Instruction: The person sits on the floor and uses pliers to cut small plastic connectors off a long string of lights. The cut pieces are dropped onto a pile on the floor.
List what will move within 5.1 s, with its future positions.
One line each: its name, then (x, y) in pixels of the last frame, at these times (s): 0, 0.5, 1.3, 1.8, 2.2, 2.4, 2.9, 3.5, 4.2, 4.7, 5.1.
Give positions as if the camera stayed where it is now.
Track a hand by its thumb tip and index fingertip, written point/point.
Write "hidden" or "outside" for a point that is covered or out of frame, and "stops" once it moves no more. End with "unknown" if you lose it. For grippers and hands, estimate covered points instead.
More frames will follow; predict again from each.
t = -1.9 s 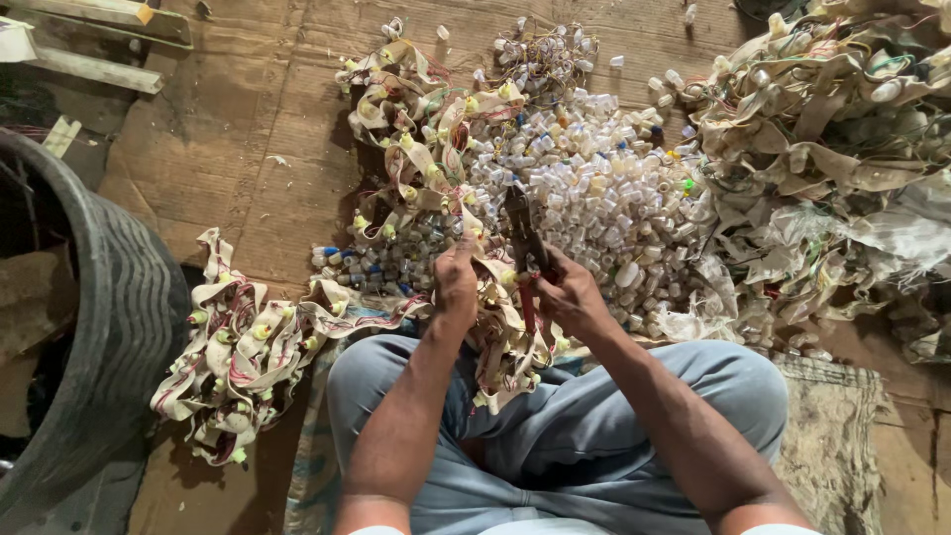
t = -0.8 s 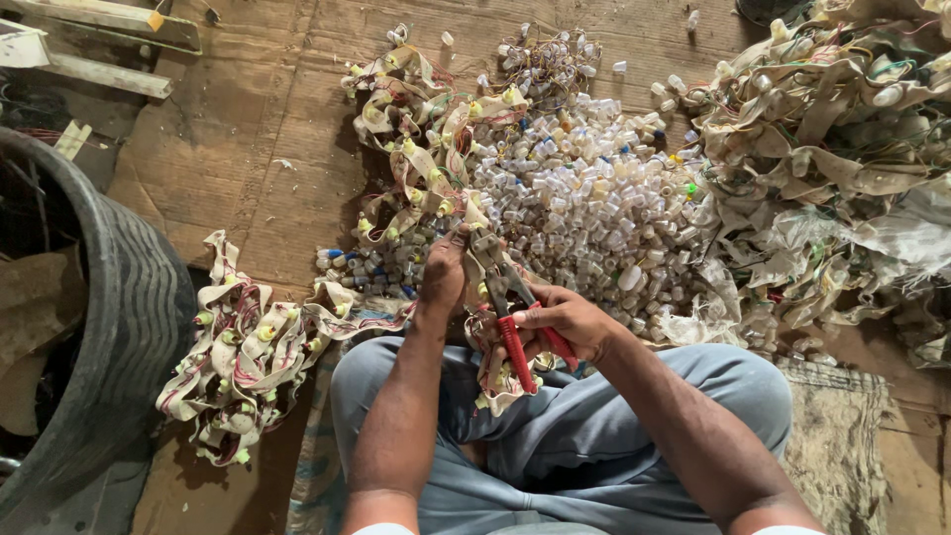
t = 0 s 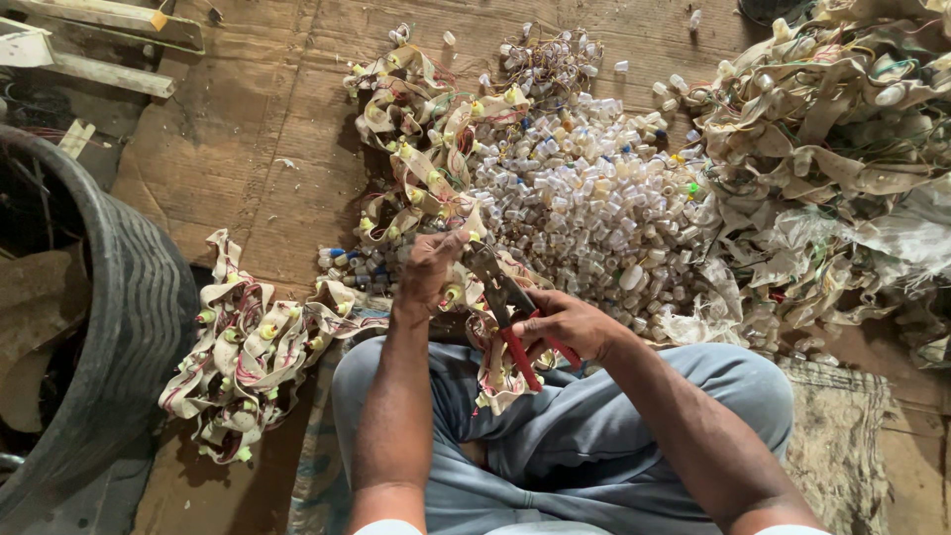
red-handled pliers: (510, 308) (506, 309) (532, 279) (537, 261) (504, 227) (517, 201) (544, 226) (556, 234) (545, 259) (534, 267) (528, 272)
beige string of lights with yellow connectors: (470, 279) (471, 282) (476, 278) (477, 280) (470, 267) (461, 264) (500, 275) (510, 283) (494, 278) stops
left hand: (460, 235)/(452, 260) (466, 237)/(470, 248) (456, 223)/(473, 232) (458, 228)/(474, 233) (454, 234)/(471, 236) (435, 232)/(450, 236) (476, 256)/(504, 254) (527, 251)/(530, 258) (499, 244)/(496, 236) (486, 232)/(473, 222) (484, 239)/(466, 223)
right hand: (514, 327)/(496, 313) (504, 317)/(491, 319) (520, 280)/(525, 299) (525, 268)/(523, 264) (482, 228)/(490, 222) (497, 206)/(504, 197) (539, 259)/(537, 239) (535, 250)/(538, 235) (543, 278)/(546, 270) (546, 296)/(548, 287) (540, 304)/(542, 291)

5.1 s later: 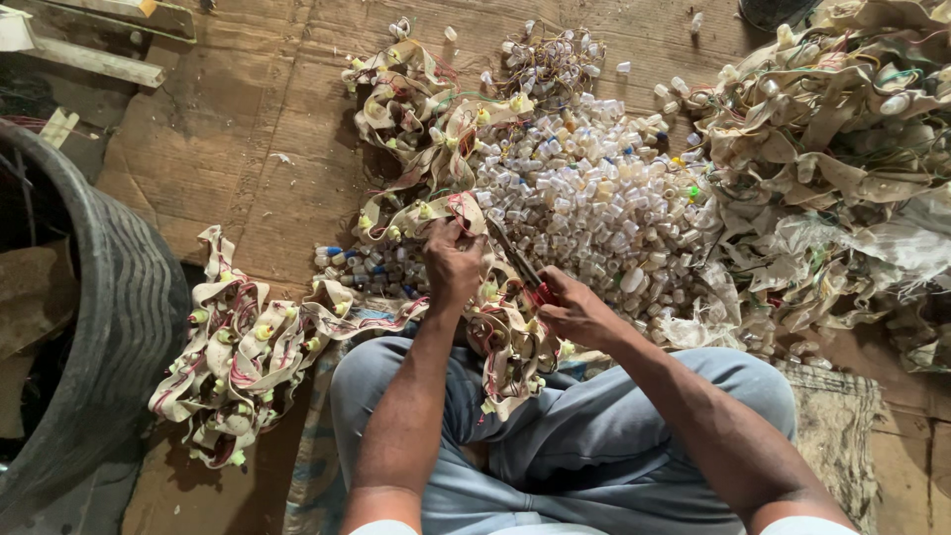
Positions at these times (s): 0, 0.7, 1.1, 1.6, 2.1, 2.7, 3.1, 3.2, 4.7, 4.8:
red-handled pliers: (526, 275) (523, 274) (523, 274) (522, 275) (538, 256) (541, 244) (534, 232) (535, 233) hidden hidden
beige string of lights with yellow connectors: (489, 279) (488, 279) (489, 279) (485, 280) (481, 279) (488, 280) (500, 279) (501, 280) (473, 267) (472, 267)
left hand: (481, 240)/(462, 223) (477, 235)/(458, 222) (479, 242)/(465, 227) (479, 236)/(473, 224) (449, 228)/(452, 219) (457, 231)/(470, 227) (487, 246)/(506, 251) (488, 248)/(510, 248) (462, 225)/(473, 224) (462, 224)/(473, 225)
right hand: (538, 307)/(540, 294) (537, 310)/(529, 292) (537, 305)/(534, 291) (517, 294)/(522, 307) (535, 273)/(535, 277) (539, 272)/(536, 245) (518, 261)/(520, 231) (520, 261)/(524, 230) (694, 331)/(690, 317) (698, 335)/(693, 321)

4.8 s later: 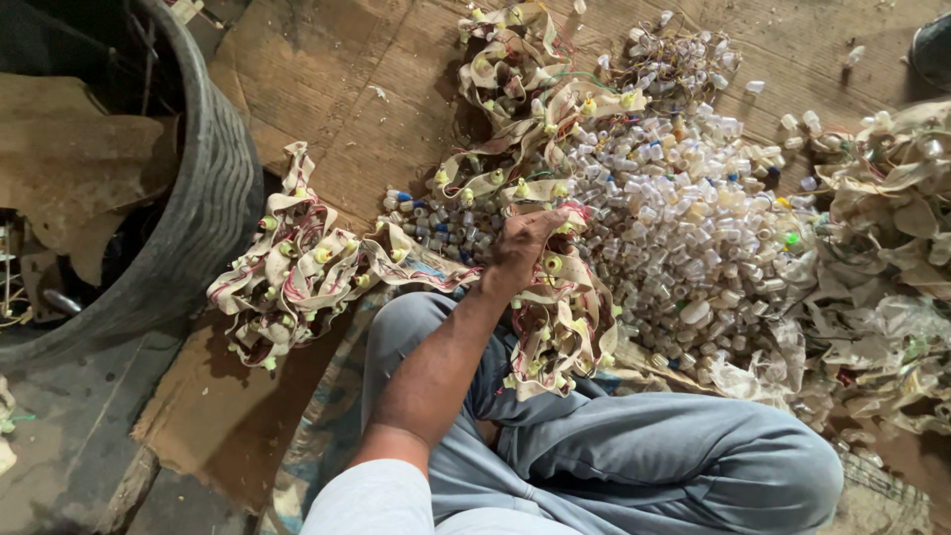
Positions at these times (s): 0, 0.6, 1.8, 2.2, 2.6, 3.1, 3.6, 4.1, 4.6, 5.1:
red-handled pliers: hidden hidden (609, 299) (605, 298) (609, 296) (614, 297) (612, 296) (630, 291) (657, 280) (660, 266)
beige string of lights with yellow connectors: (557, 260) (551, 262) (575, 276) (578, 283) (581, 283) (582, 283) (581, 286) (578, 278) (588, 279) (598, 283)
left hand: (562, 215)/(569, 219) (557, 213)/(567, 217) (582, 228)/(576, 219) (591, 233)/(585, 222) (599, 239)/(591, 224) (600, 240)/(595, 231) (596, 243)/(589, 231) (569, 231)/(579, 224) (598, 273)/(601, 269) (595, 277)/(603, 270)
right hand: (780, 393)/(777, 378) (788, 393)/(778, 379) (605, 335)/(599, 329) (611, 341)/(597, 324) (607, 333)/(605, 324) (622, 336)/(611, 312) (598, 320)/(603, 312) (616, 303)/(614, 315) (638, 292)/(629, 291) (634, 280)/(638, 278)

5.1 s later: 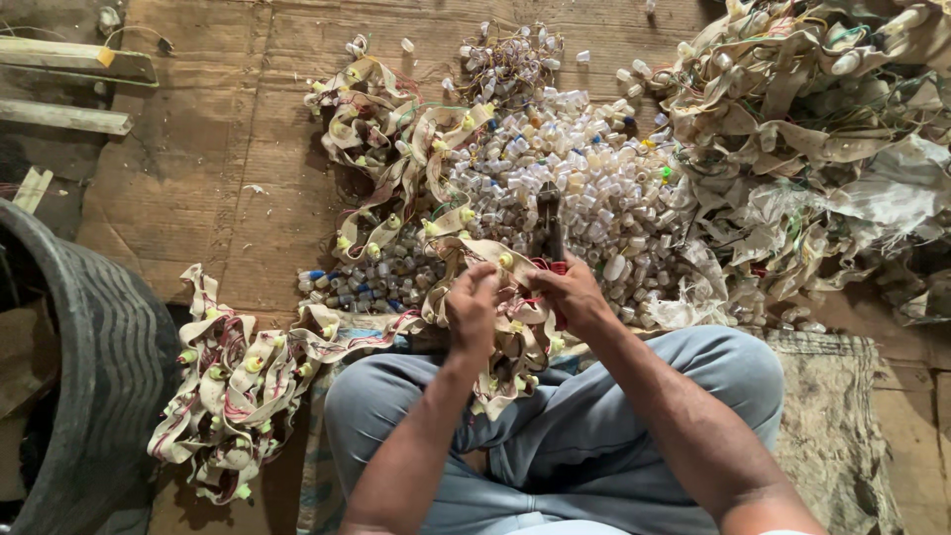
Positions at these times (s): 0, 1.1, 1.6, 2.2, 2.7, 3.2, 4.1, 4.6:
red-handled pliers: (550, 248) (531, 297) (511, 292) (555, 234) (558, 229) (563, 222) (513, 278) (517, 281)
beige string of lights with yellow connectors: (502, 285) (474, 287) (472, 288) (494, 283) (499, 281) (497, 284) (484, 291) (484, 293)
left hand: (497, 281)/(503, 271) (447, 242)/(437, 246) (455, 246)/(445, 250) (508, 268)/(497, 269) (511, 274)/(496, 282) (512, 271)/(515, 253) (468, 247)/(462, 240) (474, 255)/(470, 246)
right hand: (532, 270)/(536, 265) (529, 319)/(517, 305) (531, 336)/(512, 299) (525, 266)/(536, 249) (531, 266)/(544, 241) (541, 259)/(553, 230) (533, 306)/(520, 294) (541, 317)/(525, 282)

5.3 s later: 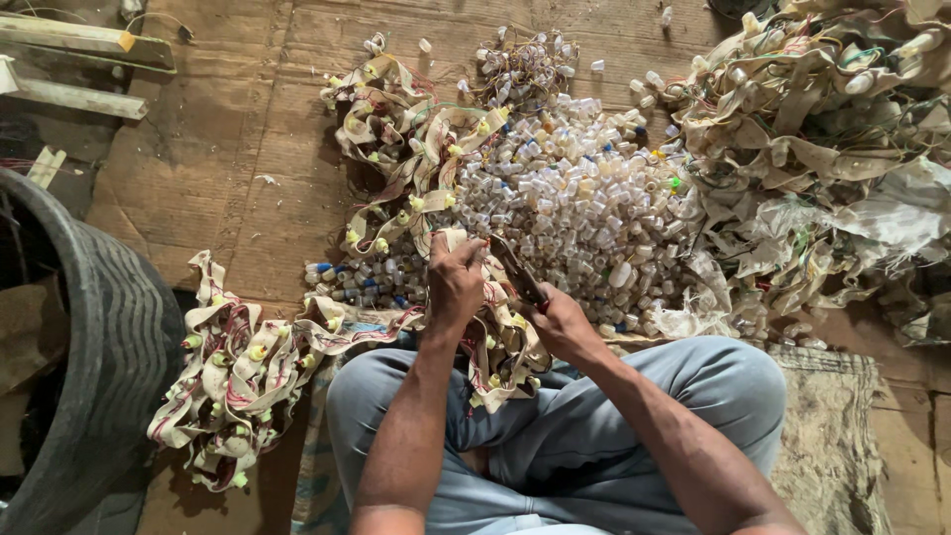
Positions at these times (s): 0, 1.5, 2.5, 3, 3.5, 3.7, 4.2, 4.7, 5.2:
red-handled pliers: (520, 279) (554, 258) (548, 258) (564, 252) (532, 275) (531, 275) (522, 287) stops
left hand: (483, 253)/(482, 243) (494, 293)/(477, 268) (527, 295)/(520, 268) (527, 286)/(518, 273) (478, 255)/(472, 250) (478, 254)/(470, 249) (481, 259)/(474, 252) (465, 271)/(472, 258) (470, 270)/(473, 259)
right hand: (518, 305)/(529, 309) (535, 287)/(541, 270) (528, 281)/(536, 264) (540, 268)/(548, 261) (529, 287)/(528, 276) (529, 295)/(527, 287) (524, 308)/(526, 281) stops

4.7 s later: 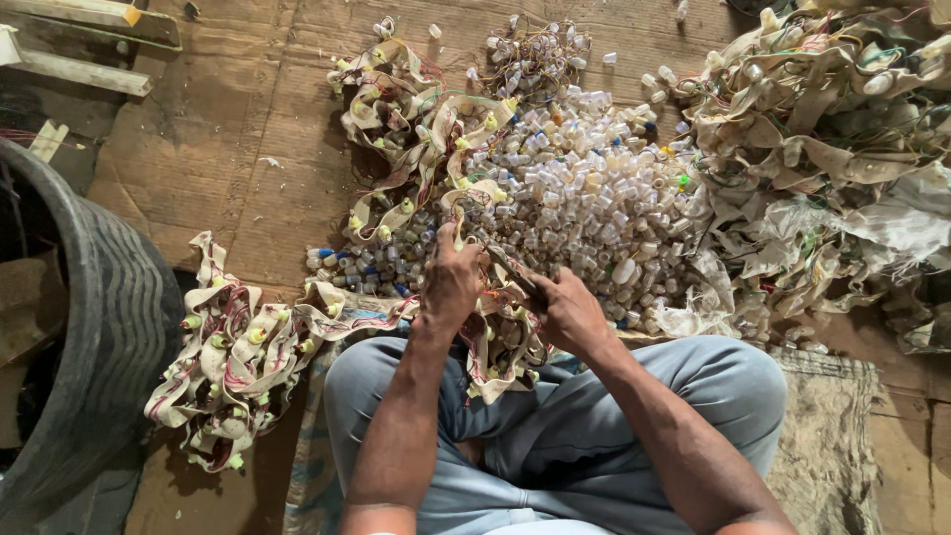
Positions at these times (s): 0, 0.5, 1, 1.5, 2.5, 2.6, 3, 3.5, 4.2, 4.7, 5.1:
red-handled pliers: (523, 281) (523, 280) (521, 280) (521, 277) (537, 283) (546, 275) (567, 254) (556, 251) (557, 273) (540, 261) (520, 280)
beige string of lights with yellow connectors: (490, 290) (490, 289) (490, 289) (493, 288) (480, 282) (483, 281) (515, 283) (509, 283) (487, 283) stops
left hand: (467, 261)/(475, 249) (473, 260)/(476, 249) (470, 265)/(475, 258) (478, 258)/(481, 250) (465, 236)/(449, 240) (474, 250)/(462, 244) (518, 281)/(509, 270) (526, 279)/(505, 267) (478, 238)/(457, 229) stops
right hand: (526, 301)/(523, 273) (528, 306)/(522, 273) (526, 301)/(521, 273) (523, 302)/(514, 275) (531, 287)/(532, 301) (535, 273)/(533, 279) (542, 266)/(554, 253) (533, 282)/(547, 258) (553, 269)/(548, 272) (540, 294)/(535, 283) (533, 318)/(522, 283)

